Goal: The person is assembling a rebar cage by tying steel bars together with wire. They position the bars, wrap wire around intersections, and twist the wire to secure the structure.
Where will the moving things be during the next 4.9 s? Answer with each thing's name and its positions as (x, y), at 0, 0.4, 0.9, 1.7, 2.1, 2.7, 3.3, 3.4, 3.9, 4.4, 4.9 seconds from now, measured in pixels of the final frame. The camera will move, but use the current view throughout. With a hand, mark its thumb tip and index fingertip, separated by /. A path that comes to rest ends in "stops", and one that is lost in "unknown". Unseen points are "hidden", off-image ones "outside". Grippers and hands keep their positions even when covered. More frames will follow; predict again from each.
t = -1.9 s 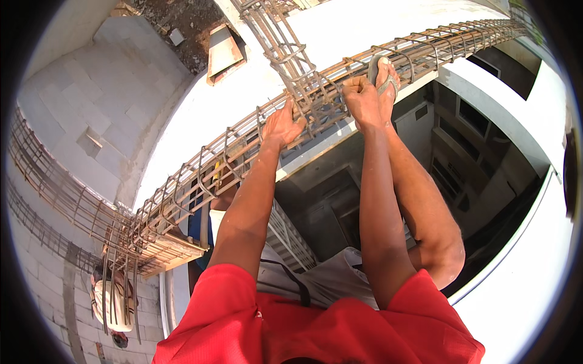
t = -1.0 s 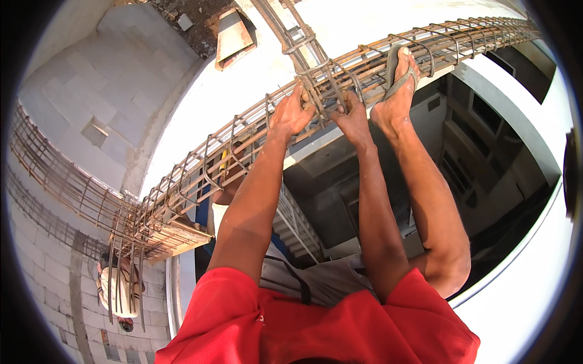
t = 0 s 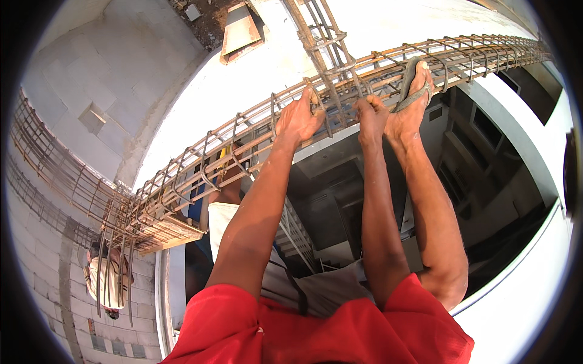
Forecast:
left hand: (322, 114)/(306, 92) (321, 117)/(307, 95) (322, 115)/(309, 93) (325, 115)/(308, 85) (325, 113)/(312, 88) (326, 115)/(310, 88) (319, 80)/(309, 73) (324, 76)/(315, 70) (326, 81)/(313, 69) (325, 87)/(315, 78) (351, 143)/(343, 124)
right hand: (356, 102)/(359, 106) (357, 105)/(361, 105) (335, 116)/(355, 107) (341, 110)/(358, 101) (347, 116)/(359, 101) (346, 117)/(363, 104) (339, 119)/(357, 105) (339, 118)/(356, 104) (338, 120)/(357, 103) (360, 111)/(362, 107) (362, 111)/(361, 104)

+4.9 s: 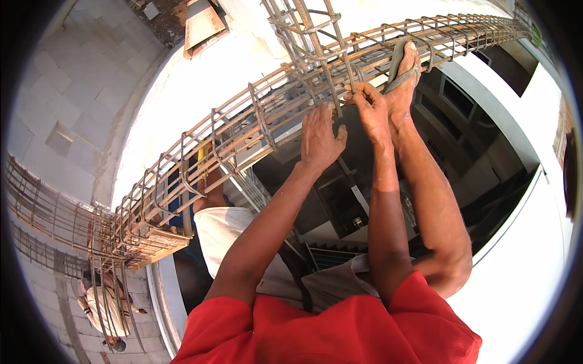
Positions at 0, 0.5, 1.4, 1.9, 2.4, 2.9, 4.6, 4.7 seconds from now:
short rebar cage with hooked bar ends: (306, 25) (306, 25) (310, 27) (309, 26) (301, 7) outside (305, 19) (303, 16)
left hand: (341, 129)/(332, 110) (337, 130)/(332, 110) (251, 101)/(254, 120) (253, 97)/(252, 119) (258, 101)/(255, 122) (255, 100)/(253, 116) (259, 103)/(258, 122) (258, 102)/(257, 121)
right hand: (351, 95)/(348, 88) (355, 94)/(361, 86) (338, 76)/(339, 107) (332, 79)/(336, 107) (325, 93)/(327, 107) (342, 103)/(354, 95) outside outside

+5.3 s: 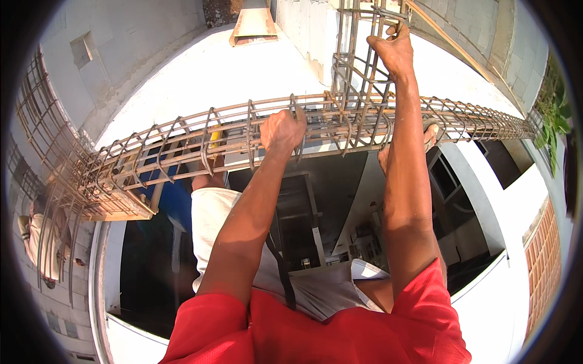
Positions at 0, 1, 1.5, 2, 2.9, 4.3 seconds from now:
short rebar cage with hooked bar ends: (365, 56) (366, 62) (359, 64) (359, 62) (371, 71) (371, 71)
left hand: (299, 109)/(288, 122) (300, 110)/(289, 123) (298, 109)/(283, 121) (242, 109)/(231, 118) (168, 151)/(162, 161) (167, 151)/(163, 157)
right hand: (368, 39)/(389, 30) (361, 142)/(364, 145) (373, 148)/(360, 141) (374, 145)/(359, 147) (299, 127)/(319, 132) (305, 124)/(319, 127)

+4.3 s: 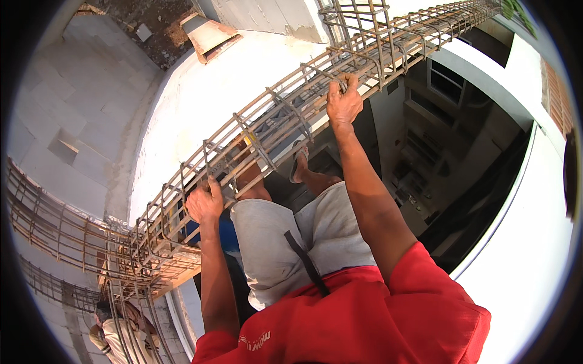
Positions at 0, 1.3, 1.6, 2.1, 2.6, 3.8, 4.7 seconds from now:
short rebar cage with hooked bar ends: (355, 16) (355, 16) (355, 16) (355, 16) (355, 16) (355, 16) outside
left hand: (212, 177)/(209, 187) (201, 180)/(204, 192) (197, 178)/(197, 187) (176, 180)/(177, 192) (274, 147)/(255, 132) (315, 100)/(313, 72) (347, 87)/(335, 85)
right hand: (332, 81)/(345, 78) (337, 78)/(344, 74) (334, 78)/(342, 73) (326, 81)/(333, 79) (317, 90)/(328, 75) (387, 52)/(367, 52) (379, 53)/(361, 51)

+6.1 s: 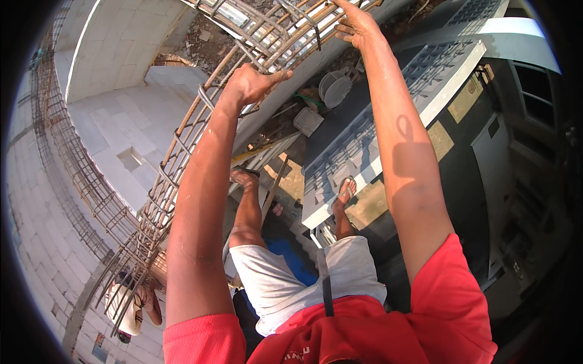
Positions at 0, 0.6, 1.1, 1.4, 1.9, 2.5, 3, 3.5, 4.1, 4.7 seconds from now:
short rebar cage with hooked bar ends: (232, 16) (238, 15) (226, 11) (234, 13) (234, 15) hidden hidden hidden hidden outside
left hand: (288, 78)/(270, 83) (292, 80)/(271, 85) (293, 70)/(278, 66) (270, 33)/(271, 47) (268, 35)/(268, 43) (276, 75)/(268, 65) (269, 73)/(268, 63) (254, 77)/(258, 63) (257, 78)/(260, 68) (265, 82)/(270, 65)
right hand: outside/(337, 9) (342, 1)/(339, 13) (347, 3)/(340, 13) (346, 0)/(340, 12) outside/(343, 12) outside/(339, 9) outside/(332, 7) outside/(327, 6) outside/(325, 8) (324, 65)/(315, 66)

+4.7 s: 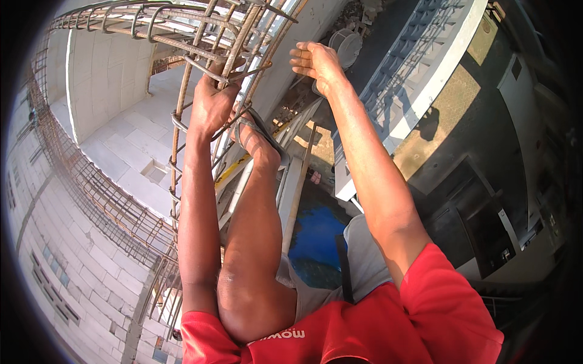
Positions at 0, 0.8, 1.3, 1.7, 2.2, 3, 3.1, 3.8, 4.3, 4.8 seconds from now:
left hand: (238, 84)/(239, 61) (204, 79)/(228, 53) (229, 52)/(236, 54) (231, 51)/(241, 57) (228, 50)/(244, 54) (228, 47)/(242, 52) (228, 47)/(242, 51) (242, 53)/(248, 52) (202, 68)/(219, 56) (207, 50)/(225, 45)
right hand: (306, 39)/(298, 41) (269, 37)/(261, 42) (262, 35)/(258, 42) (269, 36)/(261, 42) (280, 48)/(271, 47) (266, 50)/(257, 48) (269, 50)/(260, 48) (275, 37)/(265, 49) (287, 43)/(285, 46) (229, 69)/(246, 60)

